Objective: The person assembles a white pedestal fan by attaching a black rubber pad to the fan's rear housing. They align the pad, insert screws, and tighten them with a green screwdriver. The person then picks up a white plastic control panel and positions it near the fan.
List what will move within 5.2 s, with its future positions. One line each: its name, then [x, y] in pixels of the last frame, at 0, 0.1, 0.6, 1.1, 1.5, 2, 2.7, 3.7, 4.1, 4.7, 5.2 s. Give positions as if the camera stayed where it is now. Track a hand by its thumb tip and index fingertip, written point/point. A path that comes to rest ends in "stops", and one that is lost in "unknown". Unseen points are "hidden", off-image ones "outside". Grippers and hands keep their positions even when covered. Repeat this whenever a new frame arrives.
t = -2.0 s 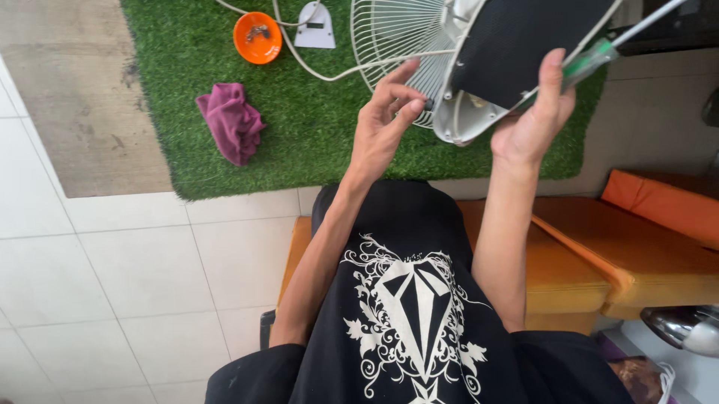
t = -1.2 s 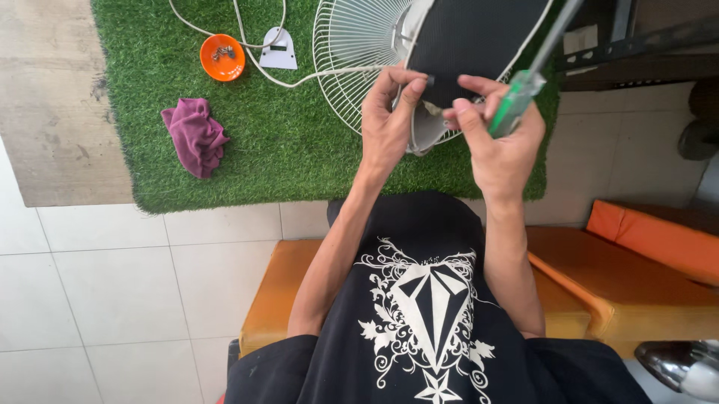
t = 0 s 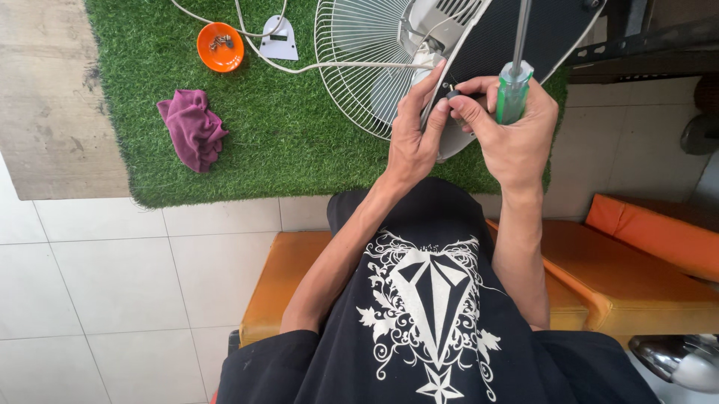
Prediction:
white fan with black base plate: [449, 50] [448, 49] [451, 49] [456, 47] [461, 45] [459, 41] [461, 48] [443, 42] [441, 40] [441, 38] [440, 34]
green-handled screwdriver: [517, 70] [514, 69] [518, 66] [525, 71] [528, 53] [548, 77] [547, 138] [516, 120] [512, 107] [499, 104] [494, 100]
small black rubber foot with screw: [453, 94] [453, 94] [457, 94] [455, 97] [454, 92] [454, 86] [452, 84] [435, 69] stops
left hand: [446, 106]/[440, 68] [449, 106]/[441, 68] [458, 110]/[449, 72] [458, 109]/[454, 80] [461, 107]/[459, 83] [458, 99]/[457, 79] [456, 93]/[458, 72] [444, 86]/[437, 54] [441, 82]/[434, 53] [447, 79]/[440, 48] [448, 79]/[441, 50]
right hand: [458, 96]/[488, 110] [458, 96]/[487, 110] [460, 94]/[488, 107] [464, 95]/[494, 110] [458, 91]/[496, 101] [555, 116]/[597, 103] [579, 166]/[607, 152] [515, 141]/[574, 119] [524, 130]/[576, 99] [495, 127]/[549, 88] [487, 126]/[541, 87]

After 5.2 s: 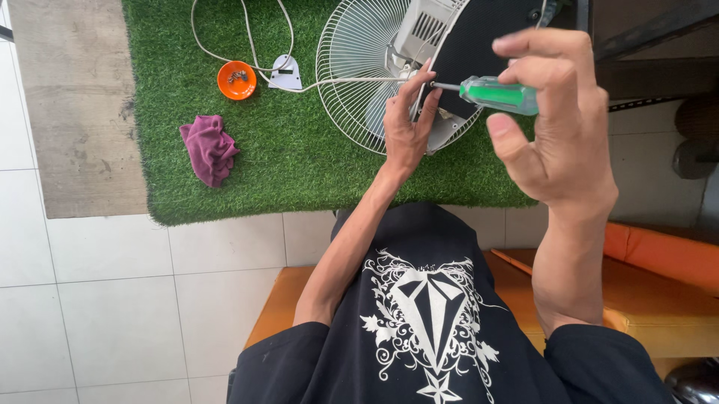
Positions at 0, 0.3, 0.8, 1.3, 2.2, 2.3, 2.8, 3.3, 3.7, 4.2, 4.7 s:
green-handled screwdriver: [472, 90] [473, 99] [467, 87] [468, 90] [481, 99] [473, 96] [484, 105] [507, 128] [500, 121] [511, 129] [510, 132]
small black rubber foot with screw: [431, 84] [432, 83] [433, 82] [438, 87] [432, 78] [431, 81] [450, 88] [448, 92] [452, 97] [450, 101] [442, 100]
left hand: [440, 96]/[433, 72] [439, 95]/[431, 71] [442, 93]/[434, 71] [447, 96]/[439, 74] [435, 89]/[423, 65] [438, 90]/[427, 68] [452, 97]/[448, 77] [450, 101]/[447, 84] [452, 105]/[452, 89] [451, 110]/[446, 85] [444, 110]/[438, 90]
right hand: [469, 112]/[506, 75] [460, 120]/[500, 91] [482, 104]/[509, 67] [472, 124]/[511, 70] [513, 139]/[517, 86] [499, 128]/[506, 85] [478, 126]/[511, 113] [528, 144]/[556, 164] [507, 154]/[539, 154] [526, 159]/[562, 155] [526, 166]/[574, 149]

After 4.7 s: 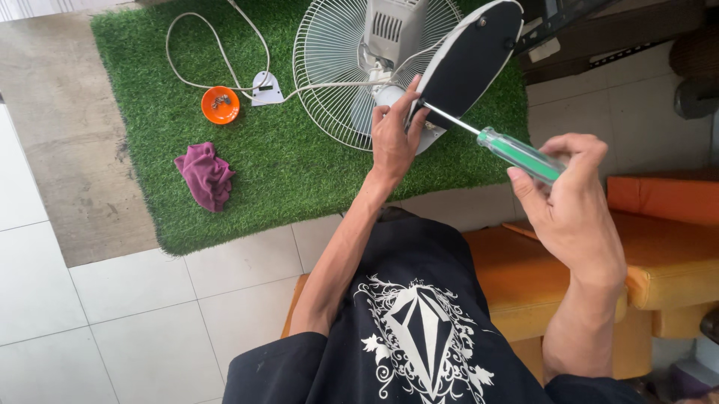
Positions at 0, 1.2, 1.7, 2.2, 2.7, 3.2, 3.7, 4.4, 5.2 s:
white fan with black base plate: [410, 65] [405, 71] [406, 69] [405, 69] [406, 69] [404, 69] [400, 67] [394, 66] [376, 42]
green-handled screwdriver: [489, 138] [491, 151] [482, 146] [476, 145] [478, 147] [460, 140] [444, 140] [504, 138] [407, 129]
small black rubber foot with screw: [421, 103] [427, 127] [419, 113] [413, 113] [415, 112] [409, 106] [395, 104] [372, 90] [352, 77]
left hand: [426, 112]/[415, 95] [426, 133]/[424, 120] [418, 121]/[413, 109] [415, 118]/[413, 103] [414, 116]/[413, 102] [410, 113]/[408, 97] [402, 110]/[394, 94] [378, 97]/[375, 81] [293, 104]/[279, 96]
right hand: [510, 170]/[554, 146] [513, 182]/[556, 152] [506, 174]/[539, 161] [497, 173]/[532, 157] [496, 166]/[532, 173] [472, 172]/[504, 155] [452, 170]/[478, 139] [506, 64]/[517, 62] [408, 60]/[410, 68]

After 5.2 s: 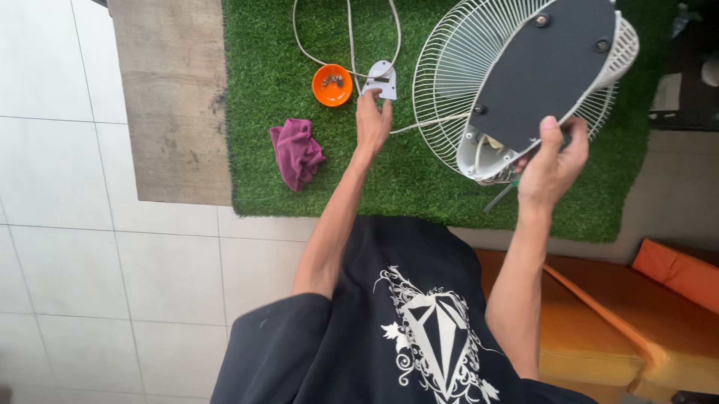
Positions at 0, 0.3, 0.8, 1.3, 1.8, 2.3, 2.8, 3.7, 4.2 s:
white fan with black base plate: [522, 85] [521, 75] [526, 75] [534, 103] [531, 126] [522, 124] stops
green-handled screwdriver: [517, 181] [515, 173] [516, 169] [518, 195] [523, 214] [522, 218] [528, 207] [548, 216] hidden
small black rubber foot with screw: [480, 110] [479, 106] [477, 99] [484, 109] [484, 126] [476, 126] [482, 123] [492, 128] [493, 129]
white plastic slotted panel: [381, 81] [381, 81] [395, 104] [500, 167] [494, 190] [485, 183] [491, 193] [505, 206] [521, 203]
left hand: [388, 99]/[378, 87] [386, 102]/[368, 88] [380, 118]/[383, 119] [472, 158]/[466, 150] [462, 166]/[462, 160] [453, 155]/[462, 143] [457, 154]/[466, 142] [466, 168]/[475, 135] [463, 165]/[475, 136]
right hand: [552, 117]/[544, 122] [554, 115]/[548, 115] [550, 109]/[541, 110] [563, 123]/[550, 119] [568, 145]/[553, 137] [553, 153]/[556, 143] [500, 185]/[510, 179] [524, 191]/[529, 186] [519, 199]/[509, 200]

